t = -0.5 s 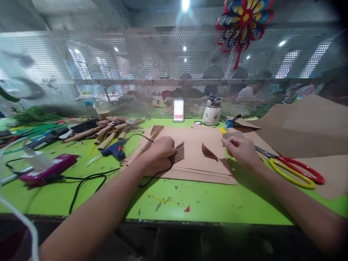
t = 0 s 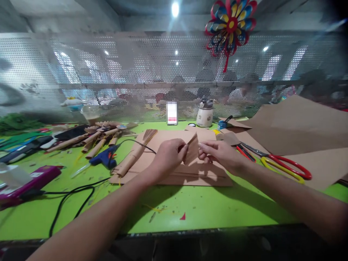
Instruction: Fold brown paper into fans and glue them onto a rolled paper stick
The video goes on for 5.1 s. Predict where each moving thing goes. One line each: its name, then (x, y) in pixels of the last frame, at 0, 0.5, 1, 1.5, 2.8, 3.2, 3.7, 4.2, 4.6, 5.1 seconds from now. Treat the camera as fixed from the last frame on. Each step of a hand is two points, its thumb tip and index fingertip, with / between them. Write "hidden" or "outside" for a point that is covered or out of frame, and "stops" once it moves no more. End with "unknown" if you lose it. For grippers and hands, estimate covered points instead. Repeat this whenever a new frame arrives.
small pleated brown paper fan: (191, 150) (203, 157) (206, 158) (205, 156) (196, 152) (198, 152) (198, 149) (195, 150) (199, 148) (204, 144)
left hand: (187, 148)/(185, 155) (198, 154)/(197, 165) (203, 152)/(210, 161) (203, 154)/(207, 162) (197, 154)/(198, 162) (198, 158)/(201, 154) (200, 163)/(204, 161) (202, 159)/(205, 154) (208, 162)/(208, 148) (206, 159)/(207, 157)
right hand: (198, 147)/(196, 153) (203, 145)/(200, 151) (204, 145)/(197, 148) (205, 143)/(199, 149) (201, 153)/(197, 139) (201, 153)/(197, 140) (200, 156)/(196, 142) (200, 157)/(196, 139) (198, 155)/(196, 142) (201, 151)/(203, 133)

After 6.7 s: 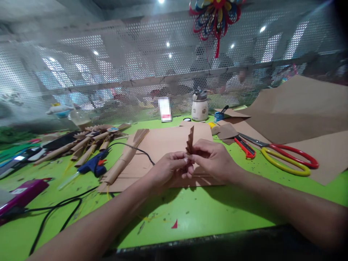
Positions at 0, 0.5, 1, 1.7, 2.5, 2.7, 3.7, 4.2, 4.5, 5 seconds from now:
small pleated brown paper fan: (190, 142) (178, 161) (171, 129) (180, 150) (177, 153) (176, 153) (175, 149) (177, 146) (174, 149) (178, 146)
left hand: (192, 161)/(194, 164) (194, 168)/(193, 170) (177, 154)/(177, 160) (188, 167)/(190, 169) (144, 131)/(145, 141) (116, 138)/(115, 148) (126, 143)/(129, 143) (65, 174)/(82, 176) (100, 174)/(93, 180) (133, 157)/(126, 155)
right hand: (189, 155)/(187, 156) (190, 170)/(178, 166) (204, 135)/(202, 135) (190, 165)/(187, 169) (186, 159)/(191, 170) (186, 161)/(188, 168) (187, 159)/(188, 166) (188, 157)/(190, 164) stops

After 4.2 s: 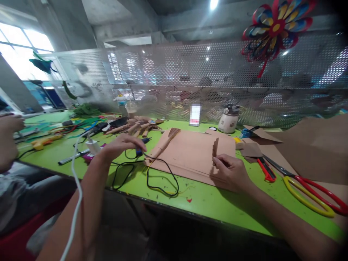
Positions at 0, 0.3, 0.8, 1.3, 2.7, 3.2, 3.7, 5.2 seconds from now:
small pleated brown paper fan: (215, 149) (215, 150) (215, 149) (216, 147) hidden (209, 163) stops
rolled brown paper stick with flared end: (163, 146) (163, 146) (165, 143) hidden (201, 180) (147, 173) (143, 164) (188, 144)
blue hot glue gun: (142, 145) (142, 145) (142, 145) (142, 145) (142, 145) (131, 146) hidden (239, 148)
left hand: (139, 145)/(144, 150) (147, 152)/(142, 154) (168, 146)/(163, 143) unknown
right hand: (214, 159)/(213, 165) (213, 160)/(213, 165) (214, 160)/(213, 165) (215, 157)/(213, 162) (157, 144)/(156, 148) (125, 142)/(128, 141) (151, 117)/(152, 116) (239, 147)/(224, 151)

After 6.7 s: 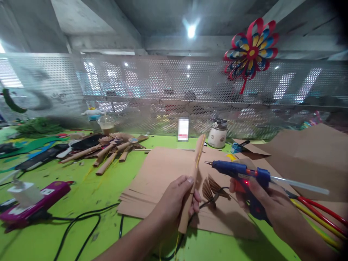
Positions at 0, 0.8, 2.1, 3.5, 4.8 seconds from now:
rolled brown paper stick with flared end: (192, 184) (192, 189) (190, 182) (193, 176) (195, 179)
blue hot glue gun: (242, 175) (239, 187) (237, 187) (238, 188) (235, 190)
left hand: (196, 179)/(196, 188) (194, 180)/(196, 190) (190, 175)/(197, 181) (194, 177)/(198, 189) (194, 180)/(199, 182)
right hand: (245, 179)/(234, 190) (244, 207)/(234, 198) (237, 201)/(229, 206) (237, 200)/(232, 200) (236, 202)/(226, 200)

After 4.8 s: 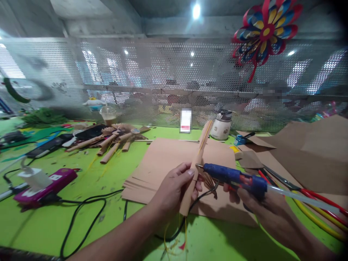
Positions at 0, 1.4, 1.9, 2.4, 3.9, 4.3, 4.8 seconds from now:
left hand: (196, 170)/(200, 172) (196, 169)/(201, 174) (197, 171)/(201, 173) (198, 175)/(203, 175) stops
right hand: (236, 192)/(227, 189) (237, 188)/(232, 194) (237, 185)/(236, 200) (238, 186)/(235, 199) (239, 181)/(236, 198) stops

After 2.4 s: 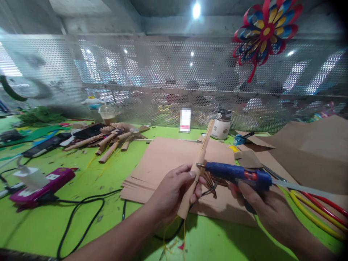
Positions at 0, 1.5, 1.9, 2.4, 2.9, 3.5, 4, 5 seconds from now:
rolled brown paper stick with flared end: (195, 170) (195, 171) (196, 171) (196, 171) (195, 171) (193, 167) (184, 155) (183, 154)
blue hot glue gun: (240, 176) (240, 176) (241, 174) (241, 174) (241, 175) (250, 169) (258, 155) (207, 153)
left hand: (197, 175)/(202, 175) (198, 176)/(203, 175) (197, 177)/(204, 176) (197, 176)/(204, 177) (197, 177)/(203, 175) (193, 172)/(200, 174) (185, 162)/(188, 162) (184, 161)/(188, 159)
right hand: (237, 185)/(234, 199) (238, 181)/(236, 198) (240, 181)/(237, 198) (239, 181)/(237, 198) (238, 181)/(235, 195) (246, 175)/(237, 189) (243, 157)/(243, 159) (212, 149)/(213, 146)

